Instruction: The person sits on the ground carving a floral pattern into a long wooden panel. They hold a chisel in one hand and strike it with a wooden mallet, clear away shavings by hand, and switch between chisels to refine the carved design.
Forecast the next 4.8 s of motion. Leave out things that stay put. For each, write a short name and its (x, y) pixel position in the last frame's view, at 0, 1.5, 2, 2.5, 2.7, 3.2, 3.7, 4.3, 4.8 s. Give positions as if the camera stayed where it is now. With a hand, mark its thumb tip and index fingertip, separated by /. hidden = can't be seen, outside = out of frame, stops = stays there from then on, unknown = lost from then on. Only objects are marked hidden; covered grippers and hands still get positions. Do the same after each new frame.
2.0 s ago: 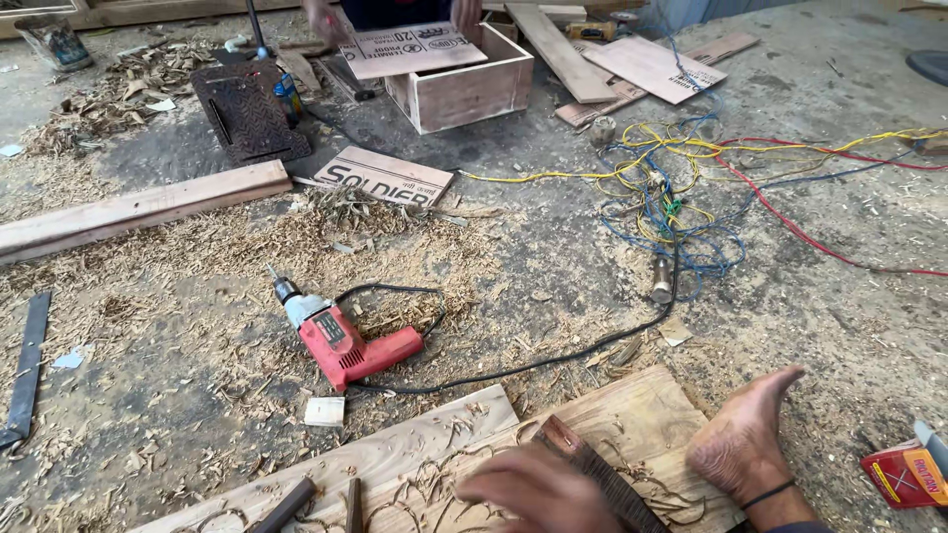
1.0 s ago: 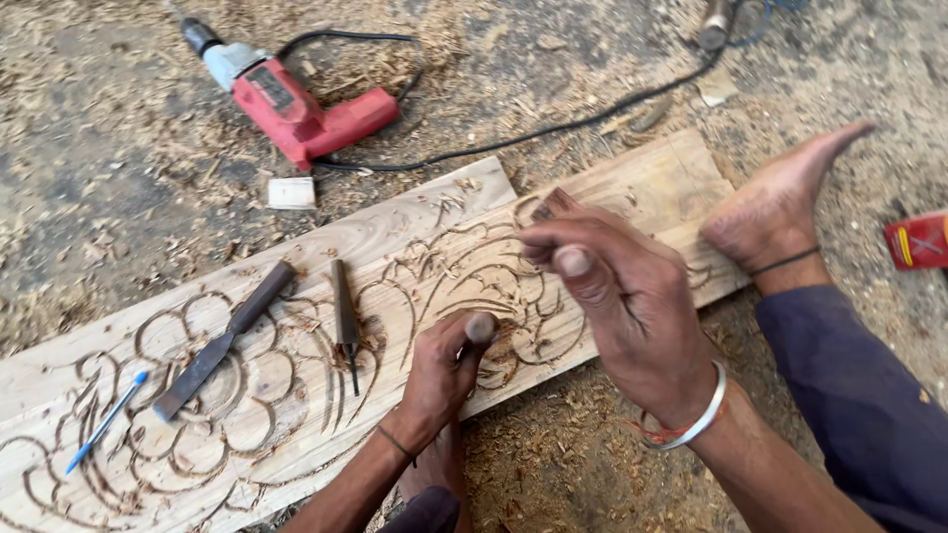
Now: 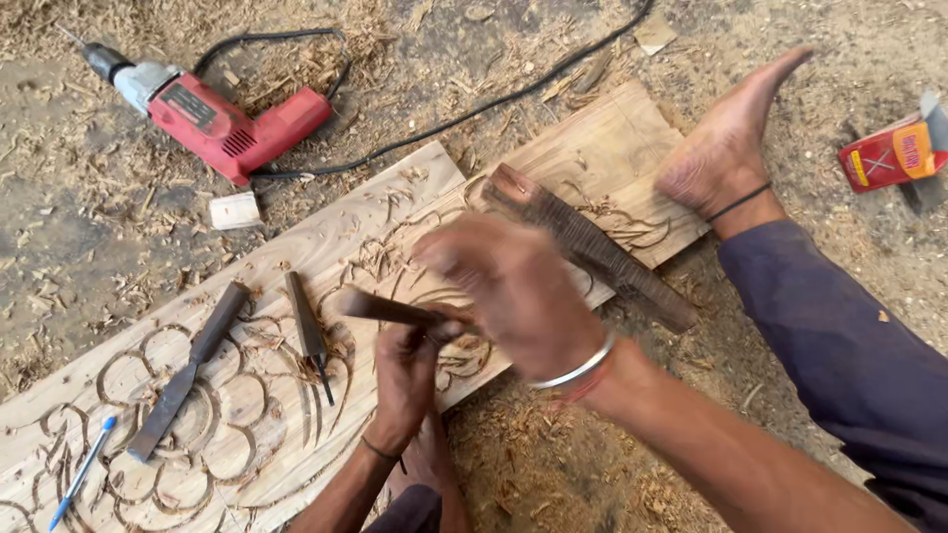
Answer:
narrow chisel with dark wooden handle: (418, 315) (417, 294) (420, 273) (420, 265) (423, 256) (427, 253) (436, 249) (431, 248) (437, 258)
left hand: (457, 330)/(467, 329) (447, 302)/(451, 290) (446, 280)/(452, 274) (450, 274)/(453, 271) (451, 275)/(453, 272) (454, 267)/(457, 262) (461, 269)/(465, 265) (459, 268)/(460, 265) (459, 275)/(465, 275)
right hand: (440, 269)/(429, 275) (454, 191)/(439, 195) (219, 172)/(270, 198) (176, 209)/(225, 240) (223, 219)/(291, 250) (269, 229)/(299, 245) (288, 185)/(322, 205) (260, 202)/(335, 224) unknown

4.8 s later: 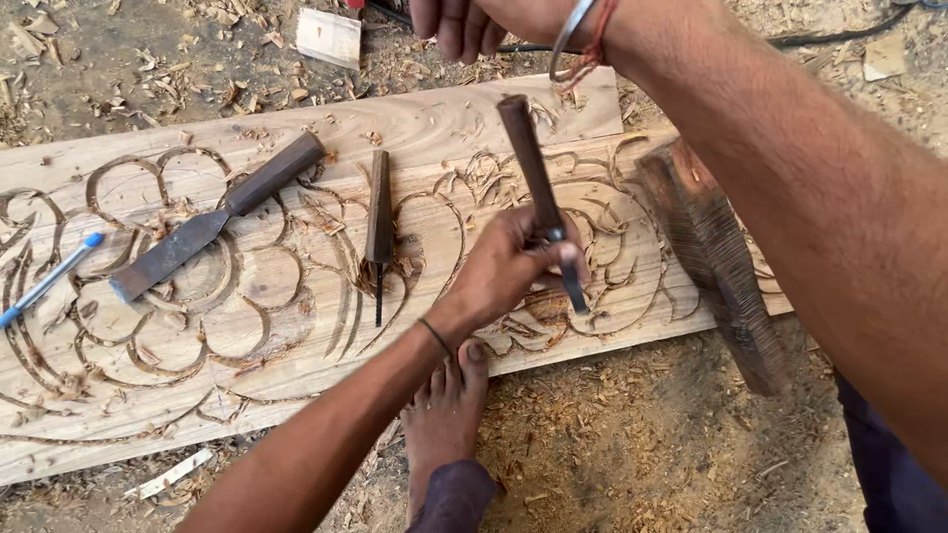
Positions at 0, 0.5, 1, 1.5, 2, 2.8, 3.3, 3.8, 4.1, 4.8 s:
narrow chisel with dark wooden handle: (545, 207) (531, 210) (519, 224) (501, 222) (504, 244) (430, 320) (397, 262) (504, 251) (577, 280) hidden
left hand: (562, 237)/(568, 240) (555, 246)/(559, 240) (545, 247)/(548, 243) (535, 251)/(541, 248) (533, 265)/(536, 265) (476, 329)/(500, 314) (460, 269)/(466, 261) (521, 272)/(533, 268) (551, 278)/(568, 281) (563, 272)/(557, 289)

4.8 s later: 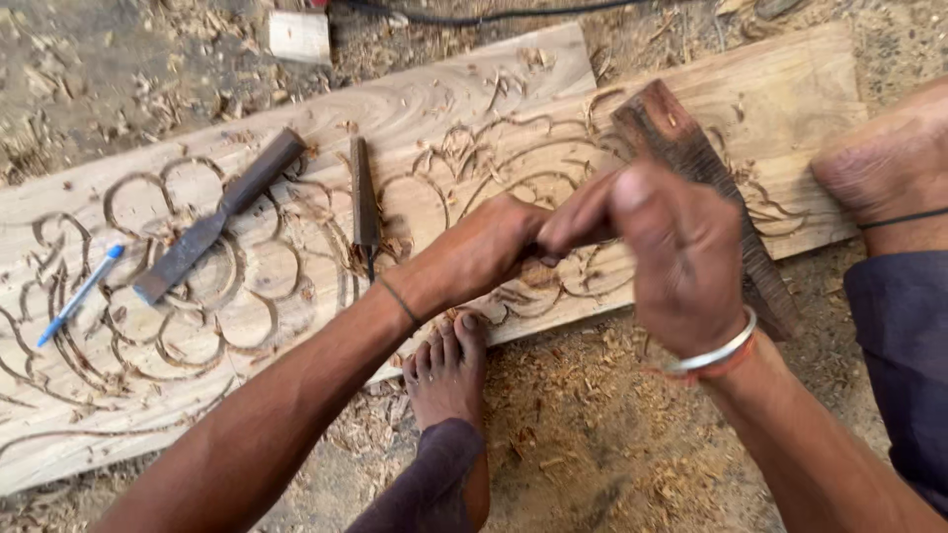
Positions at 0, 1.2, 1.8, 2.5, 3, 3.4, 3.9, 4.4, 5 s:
narrow chisel with dark wooden handle: hidden (607, 198) (582, 179) (619, 201) (631, 202) (639, 220) (765, 222) (852, 307) (772, 353)
dark wooden mallet: (708, 204) (708, 204) (708, 204) (708, 204) (708, 204) (708, 204) (708, 204) (708, 204) (715, 229)
left hand: (554, 236)/(551, 254) (568, 238)/(568, 240) (556, 207)/(558, 210) (588, 232)/(578, 233) (583, 231)/(582, 232) (583, 240)/(584, 245) (550, 321)/(570, 284) (602, 350)/(633, 320) (590, 308)/(593, 232)
right hand: (635, 185)/(585, 222) (720, 45)/(674, 102) (680, 50)/(628, 112) (725, 51)/(688, 94) (767, 107)/(719, 141) (772, 150)/(729, 169) outside/(910, 170) (937, 160)/(901, 189) (700, 249)/(714, 261)

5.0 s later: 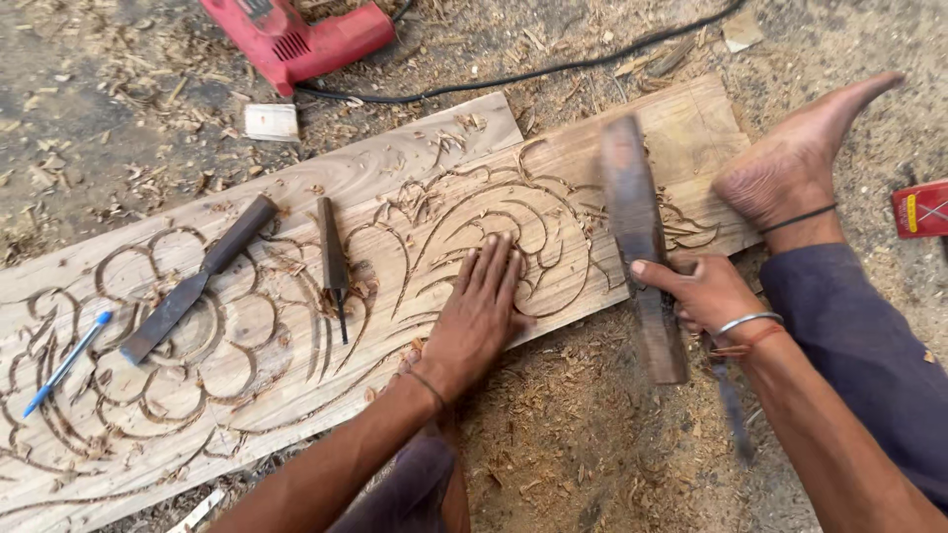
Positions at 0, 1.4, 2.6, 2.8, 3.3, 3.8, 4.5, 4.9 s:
narrow chisel with dark wooden handle: (717, 355) (792, 271) (636, 207) (617, 277) (583, 404) (602, 401) (604, 379) (594, 384)
dark wooden mallet: (643, 249) (673, 197) (621, 183) (607, 182) stops
left hand: (546, 331)/(537, 261) (476, 361)/(478, 316) (202, 375)/(222, 318) (250, 384)/(255, 344) (539, 349)/(548, 355) (542, 347)/(553, 353) (535, 339)/(548, 351) (532, 336)/(546, 347)
right hand: (639, 269)/(655, 280) (667, 226)/(711, 228) (740, 224)/(691, 238) (641, 345)/(593, 321) (614, 448)/(603, 403) (643, 443)/(623, 405) (643, 417)/(625, 375) (633, 421)/(616, 380)

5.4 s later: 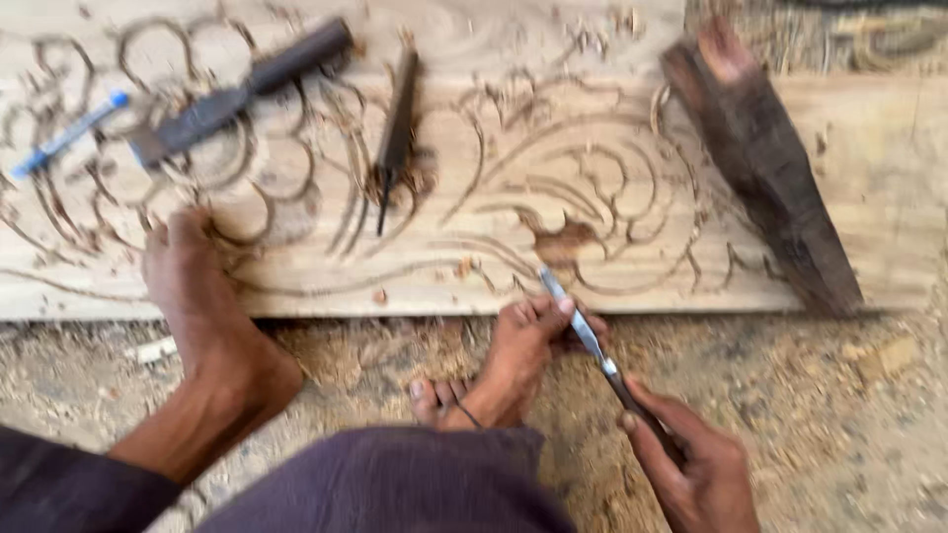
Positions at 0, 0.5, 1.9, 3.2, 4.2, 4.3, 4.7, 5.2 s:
left hand: (570, 301)/(586, 319) (565, 294)/(582, 312) (563, 300)/(586, 312) (564, 289)/(584, 305) (562, 298)/(586, 318) (561, 295)/(582, 315) (554, 290)/(576, 310) (549, 275)/(577, 294)
right hand: (632, 426)/(634, 381) (622, 419)/(625, 375) (624, 427)/(626, 387) (621, 414)/(625, 374) (626, 426)/(628, 389) (622, 420)/(624, 384) (618, 413)/(619, 377) (608, 401)/(610, 362)

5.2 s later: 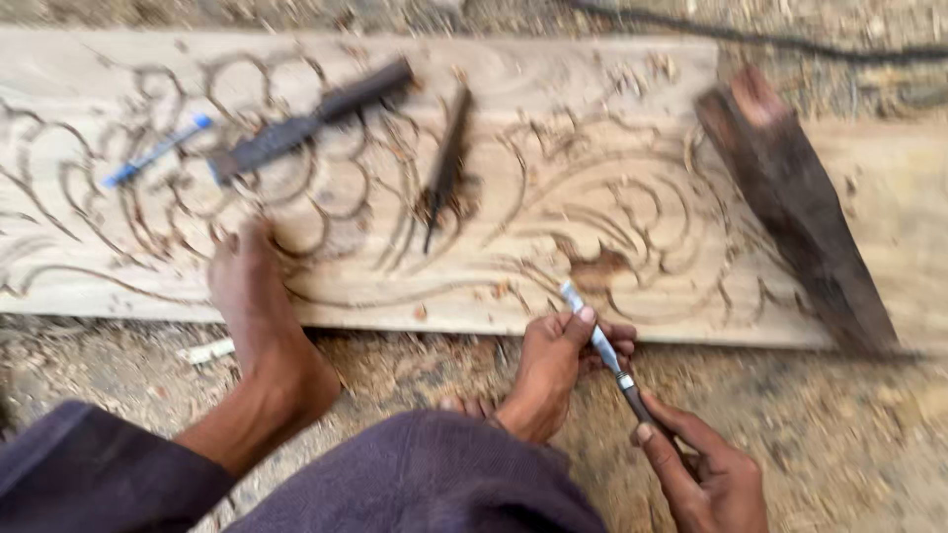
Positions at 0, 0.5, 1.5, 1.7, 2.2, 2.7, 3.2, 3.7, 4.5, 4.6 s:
narrow chisel with dark wooden handle: (630, 388) (635, 395) (640, 397) (632, 393) (611, 365) (635, 376) (668, 354) (690, 172) (383, 272) (382, 279)
left hand: (581, 301)/(608, 321) (589, 305)/(617, 326) (587, 308)/(611, 330) (587, 306)/(611, 331) (567, 294)/(594, 316) (573, 292)/(602, 324) (552, 277)/(563, 282) (550, 269)/(539, 238) (466, 261)/(466, 276) (462, 267)/(466, 284)
right hand: (638, 428)/(640, 390) (651, 435)/(653, 398) (654, 435)/(656, 402) (649, 438)/(651, 401) (639, 418)/(635, 380) (652, 405)/(650, 369) (702, 396)/(688, 363) (762, 184)/(747, 141) (363, 274)/(315, 260) (369, 286)/(314, 271)

